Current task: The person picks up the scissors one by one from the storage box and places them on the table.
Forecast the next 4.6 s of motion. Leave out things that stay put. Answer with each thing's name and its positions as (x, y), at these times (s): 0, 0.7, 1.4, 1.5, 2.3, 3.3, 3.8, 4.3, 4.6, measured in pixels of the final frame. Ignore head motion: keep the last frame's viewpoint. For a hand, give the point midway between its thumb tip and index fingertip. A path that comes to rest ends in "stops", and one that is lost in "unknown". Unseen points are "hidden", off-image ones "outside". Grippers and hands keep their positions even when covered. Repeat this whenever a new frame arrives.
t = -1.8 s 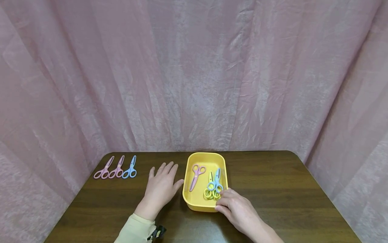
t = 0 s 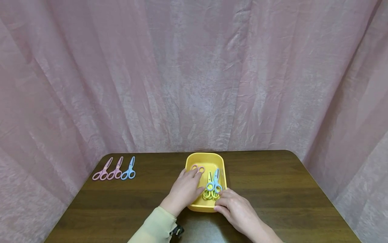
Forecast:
pink scissors: (196, 173) (197, 173) (199, 175) (199, 174) (201, 175) (204, 177) stops

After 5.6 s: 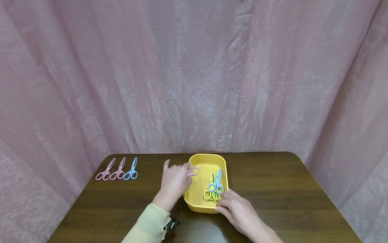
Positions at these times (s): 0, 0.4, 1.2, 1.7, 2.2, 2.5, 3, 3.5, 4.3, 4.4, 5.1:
pink scissors: (190, 172) (181, 175) (171, 182) (170, 186) (170, 186) (171, 186) (171, 187) (172, 189) (167, 178) stops
left hand: (186, 172) (176, 177) (167, 186) (166, 190) (166, 190) (166, 190) (166, 189) (169, 187) (170, 188) (170, 188) (167, 189)

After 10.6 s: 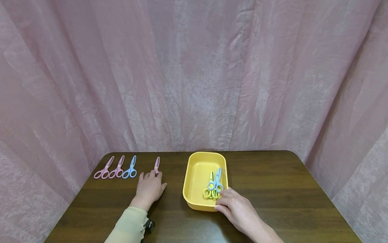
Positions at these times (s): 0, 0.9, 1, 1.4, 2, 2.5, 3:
pink scissors: (156, 167) (149, 165) (149, 165) (147, 166) stops
left hand: (162, 178) (156, 174) (156, 174) (154, 175) stops

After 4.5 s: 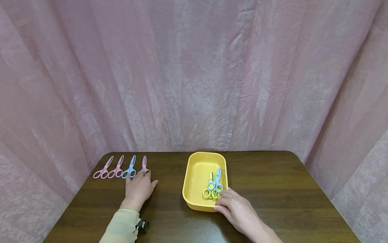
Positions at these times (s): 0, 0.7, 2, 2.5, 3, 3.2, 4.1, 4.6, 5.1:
left hand: (152, 176) (151, 176) (166, 174) (180, 174) (193, 178) (197, 178) (210, 191) (210, 192) (207, 188)

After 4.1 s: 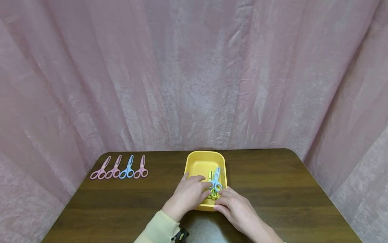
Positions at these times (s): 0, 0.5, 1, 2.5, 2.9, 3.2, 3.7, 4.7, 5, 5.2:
blue scissors: (216, 180) (216, 180) (211, 179) (211, 178) (211, 178) (210, 179) (208, 176) (193, 172) (186, 172) (182, 173)
left hand: (209, 190) (209, 191) (206, 187) (206, 187) (206, 186) (206, 185) (203, 183) (190, 181) (184, 181) (180, 181)

